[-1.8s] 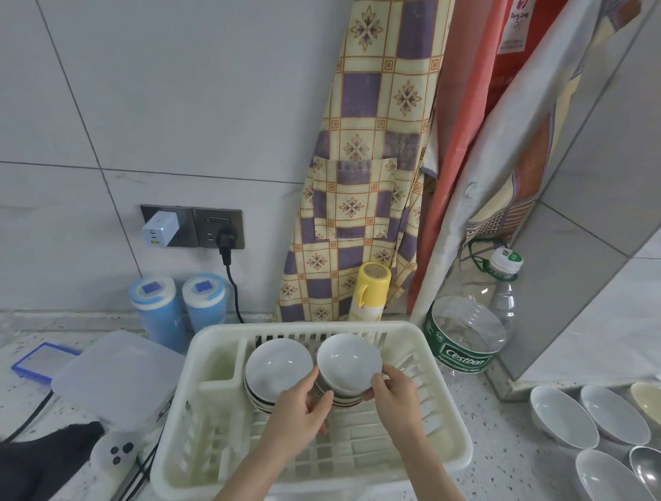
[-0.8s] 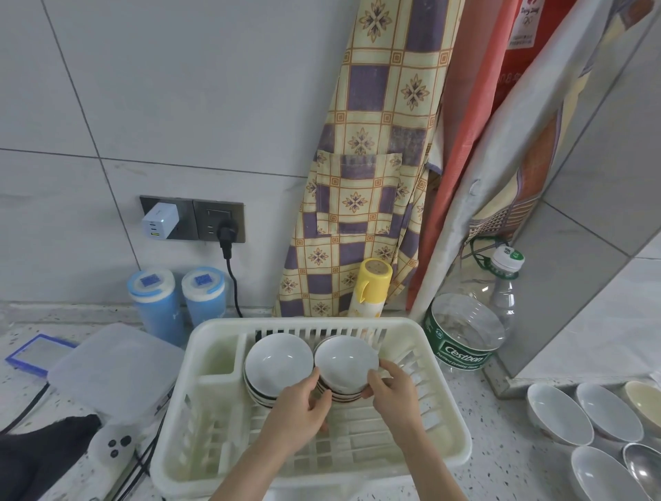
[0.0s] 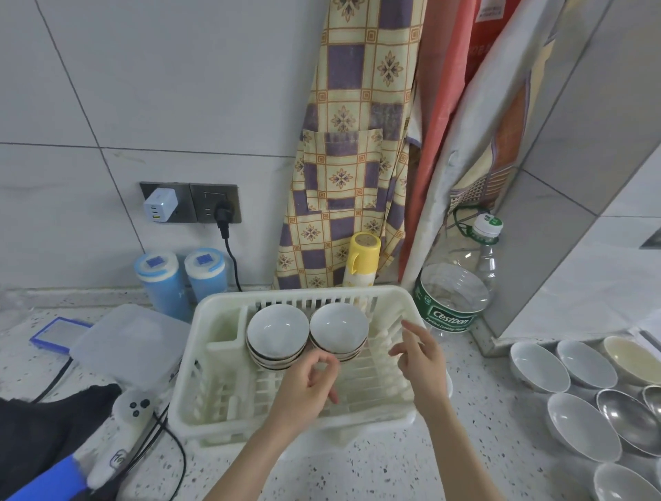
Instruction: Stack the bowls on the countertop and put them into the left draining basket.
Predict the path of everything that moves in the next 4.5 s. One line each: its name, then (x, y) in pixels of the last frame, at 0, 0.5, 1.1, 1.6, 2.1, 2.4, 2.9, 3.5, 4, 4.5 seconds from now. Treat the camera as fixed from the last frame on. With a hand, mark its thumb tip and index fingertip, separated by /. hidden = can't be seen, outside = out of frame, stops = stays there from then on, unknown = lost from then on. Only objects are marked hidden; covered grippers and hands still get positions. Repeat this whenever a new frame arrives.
off-white ceramic bowl: (626, 486) (626, 486) outside outside (544, 468) (528, 453) (387, 369) (257, 336) (246, 335) (244, 335)
white ceramic bowl with flower print: (584, 427) (584, 427) (584, 427) (584, 427) (584, 428) (581, 428) (488, 350) (352, 343) (324, 366) (322, 390)
left hand: (336, 362)/(341, 367) (477, 453)/(480, 465) outside outside outside/(516, 478) (508, 490)/(502, 459) (369, 411)/(367, 387) (246, 372)/(236, 349) (237, 367)/(229, 347) (237, 369)/(228, 349)
right hand: (406, 332)/(399, 320) (529, 408)/(516, 396) outside (660, 494)/(648, 497) (614, 462)/(595, 449) (603, 460)/(592, 450) (511, 381)/(503, 362) (376, 357)/(367, 343) (354, 371)/(347, 383) (353, 374)/(351, 393)

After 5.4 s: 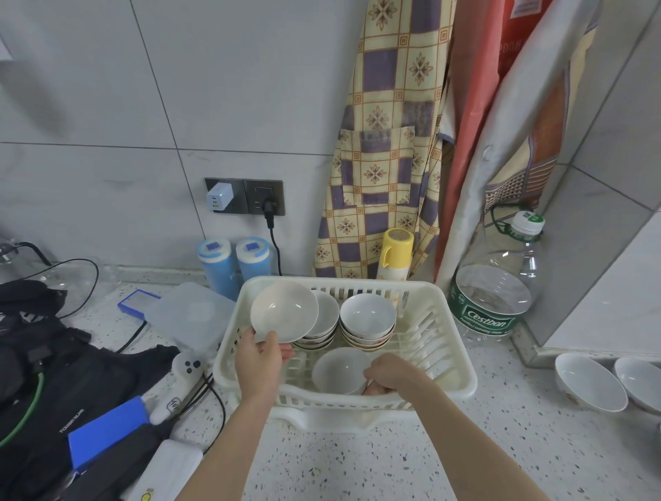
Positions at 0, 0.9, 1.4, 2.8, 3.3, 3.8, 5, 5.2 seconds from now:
off-white ceramic bowl: (284, 311) (335, 356) (338, 365) stops
white ceramic bowl with flower print: (343, 372) (337, 388) hidden hidden hidden hidden hidden hidden
white ceramic bowl: (591, 383) (591, 383) (591, 383) (591, 383) (591, 383) (591, 383) (598, 405) (599, 410)
left hand: (270, 336)/(271, 325) (304, 357)/(314, 361) (305, 373)/(312, 375) (312, 360)/(300, 374) (340, 338)/(350, 336) (574, 398)/(573, 405) (587, 432)/(594, 428) (589, 437)/(593, 433)
right hand: (369, 373)/(372, 380) (363, 358)/(356, 354) (366, 365)/(357, 374) (354, 366)/(373, 377) (435, 354)/(427, 361) (648, 445)/(633, 442) outside outside

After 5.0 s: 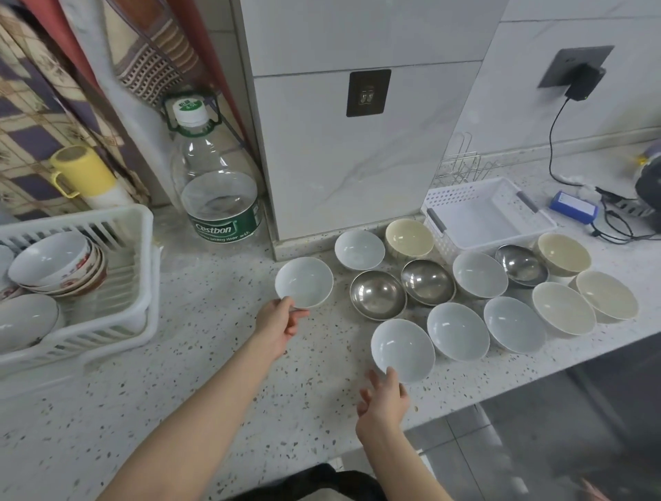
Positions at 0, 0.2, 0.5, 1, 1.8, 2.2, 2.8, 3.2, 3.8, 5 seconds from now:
white ceramic bowl: (304, 282) (300, 287) (280, 287) (149, 272) outside outside outside outside outside (11, 321)
white ceramic bowl: (403, 349) (402, 352) (377, 355) (261, 311) outside outside outside outside outside (3, 351)
left hand: (290, 308)/(295, 302) (286, 312)/(289, 307) (263, 314)/(267, 306) (120, 307)/(132, 295) outside outside outside outside outside outside
right hand: (387, 369)/(389, 373) (388, 377)/(395, 374) (368, 380)/(371, 377) (258, 346)/(267, 336) (8, 300)/(16, 275) (14, 305)/(31, 286) (32, 309)/(45, 300) (34, 309)/(53, 313) (27, 314)/(55, 317) (22, 311)/(38, 298)

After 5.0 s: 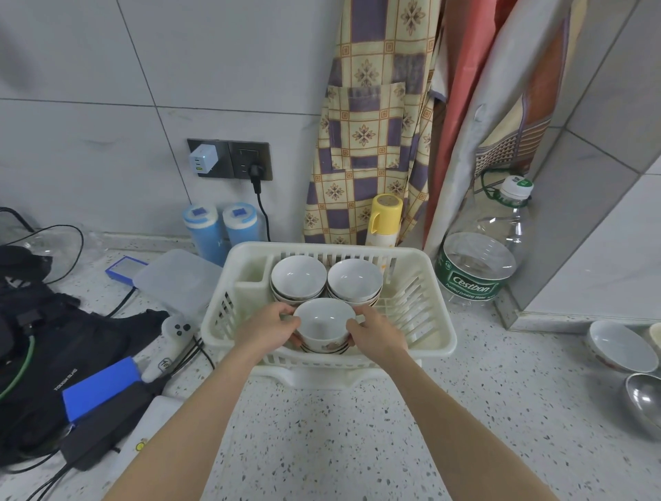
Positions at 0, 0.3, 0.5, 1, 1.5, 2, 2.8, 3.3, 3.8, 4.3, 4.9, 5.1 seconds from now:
white ceramic bowl: outside outside outside outside outside outside outside outside (607, 339) (420, 313) (388, 325) (384, 329)
white ceramic bowl: (622, 347) (622, 347) (622, 347) (622, 347) (622, 347) (622, 347) (622, 346) (611, 341) (481, 305) (335, 291) stops
left hand: (298, 315)/(300, 310) (306, 316)/(299, 308) (308, 316)/(298, 312) (287, 297)/(293, 297) (548, 366)/(557, 370) (622, 390)/(620, 393) (607, 360)/(605, 362) (584, 356)/(593, 362) (443, 330)/(461, 335) (314, 325)/(324, 330) (311, 313)/(322, 324) (313, 316)/(324, 326)
right hand: (351, 319)/(348, 310) (345, 318)/(346, 305) (338, 317)/(346, 305) (402, 299)/(392, 300) (655, 432)/(643, 429) outside outside outside (605, 376)/(600, 364) (439, 318)/(431, 322) (415, 315)/(414, 325) (412, 327)/(406, 329)

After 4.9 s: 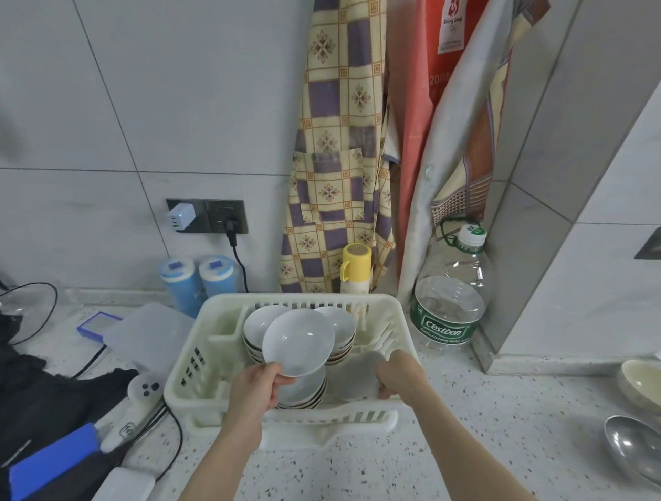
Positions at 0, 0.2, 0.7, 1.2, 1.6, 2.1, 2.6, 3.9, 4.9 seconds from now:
white ceramic bowl: (357, 376) (354, 380) (355, 380) (361, 394) (361, 394) hidden hidden hidden hidden
white ceramic bowl: (299, 342) (302, 342) (313, 343) (349, 352) (368, 363) (362, 375) (358, 376) (348, 384) (348, 384)
left hand: (279, 366)/(289, 378) (280, 370)/(292, 379) (289, 368)/(298, 377) (320, 363)/(329, 379) (346, 368)/(349, 377) (345, 392)/(334, 376) (346, 390)/(335, 374) outside outside
right hand: (386, 363)/(386, 373) (384, 376)/(379, 379) (390, 379)/(388, 367) (391, 332)/(379, 350) (405, 365)/(395, 366) (398, 376)/(392, 378) (392, 379)/(388, 374) outside outside

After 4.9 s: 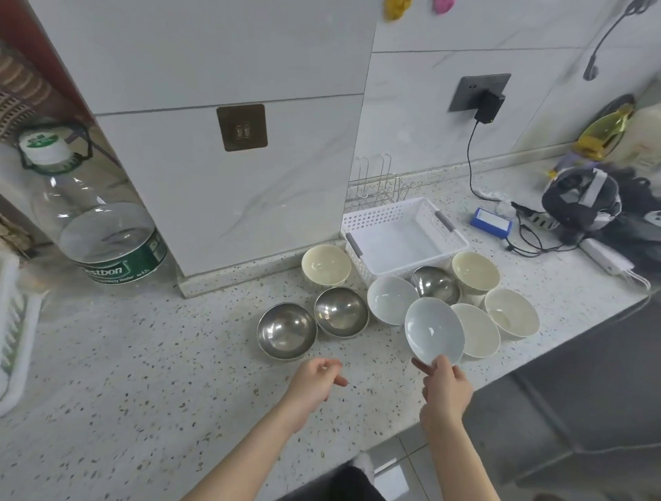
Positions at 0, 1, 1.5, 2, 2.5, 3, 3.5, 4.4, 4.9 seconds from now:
white ceramic bowl: (434, 332) (450, 262) (304, 278) (20, 310) outside outside outside outside outside
white ceramic bowl: (393, 300) (403, 315) (233, 335) outside outside outside outside outside outside
left hand: (337, 360)/(341, 361) (385, 337)/(390, 335) (208, 360)/(222, 366) outside outside outside outside outside outside
right hand: (433, 369)/(434, 368) (464, 288)/(459, 298) (327, 310)/(327, 315) (88, 335)/(70, 339) outside outside outside outside outside

